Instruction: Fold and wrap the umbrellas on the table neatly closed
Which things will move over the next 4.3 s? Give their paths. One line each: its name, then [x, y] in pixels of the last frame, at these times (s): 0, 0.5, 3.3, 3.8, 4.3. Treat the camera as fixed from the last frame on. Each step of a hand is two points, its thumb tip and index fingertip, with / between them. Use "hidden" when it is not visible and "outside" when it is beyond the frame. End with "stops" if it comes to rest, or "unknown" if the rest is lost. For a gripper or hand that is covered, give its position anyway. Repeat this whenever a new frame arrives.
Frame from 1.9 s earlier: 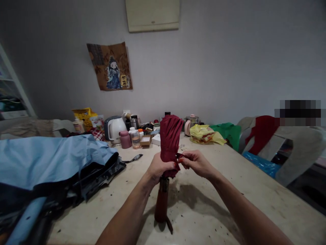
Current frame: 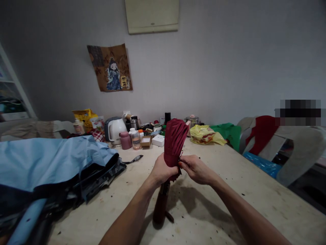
maroon umbrella with wooden handle: [171, 163] [168, 160] [233, 177] stops
light blue umbrella with black lining: [55, 165] [55, 165] [36, 171] [28, 156] [105, 80]
left hand: [179, 170]/[178, 161] [180, 161]/[176, 153] [42, 203]/[32, 207] [34, 187]/[24, 186] [116, 138]/[118, 137]
right hand: [180, 163]/[184, 168] [177, 157]/[178, 157] unknown

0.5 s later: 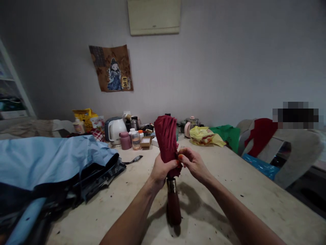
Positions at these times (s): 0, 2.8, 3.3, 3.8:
maroon umbrella with wooden handle: [170, 160] [233, 177] stops
light blue umbrella with black lining: [55, 165] [38, 170] [32, 154] [110, 82]
left hand: [180, 162]/[176, 154] [43, 203]/[32, 206] [36, 185]/[26, 185] [119, 138]/[120, 137]

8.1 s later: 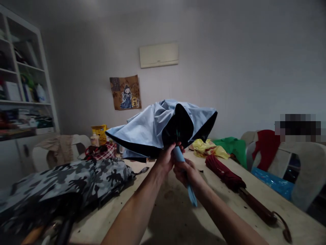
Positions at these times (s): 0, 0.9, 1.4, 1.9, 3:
light blue umbrella with black lining: [168, 129] [173, 124] [175, 122] [181, 106] [180, 55]
left hand: [175, 142]/[179, 144] [180, 137]/[180, 141] [179, 129]/[177, 132] [191, 121]/[190, 123] [186, 102]/[187, 106]

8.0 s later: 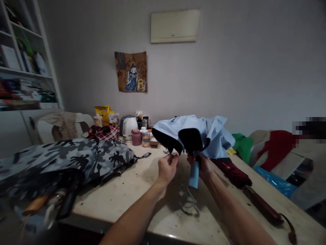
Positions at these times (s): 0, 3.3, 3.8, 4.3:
light blue umbrella with black lining: [193, 138] [175, 143] stops
left hand: [178, 156]/[177, 159] [173, 154]/[177, 153] [175, 154]/[181, 153] unknown
right hand: [193, 152]/[192, 152] [193, 155]/[193, 153] [191, 153]/[191, 156] [183, 163]/[181, 165]

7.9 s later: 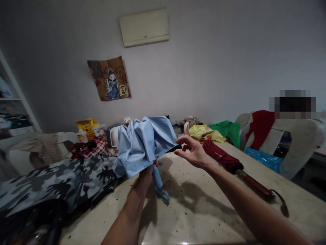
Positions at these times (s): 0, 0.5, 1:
right hand: [176, 149]/[177, 144] [177, 151]/[176, 150] [184, 143]/[181, 146]

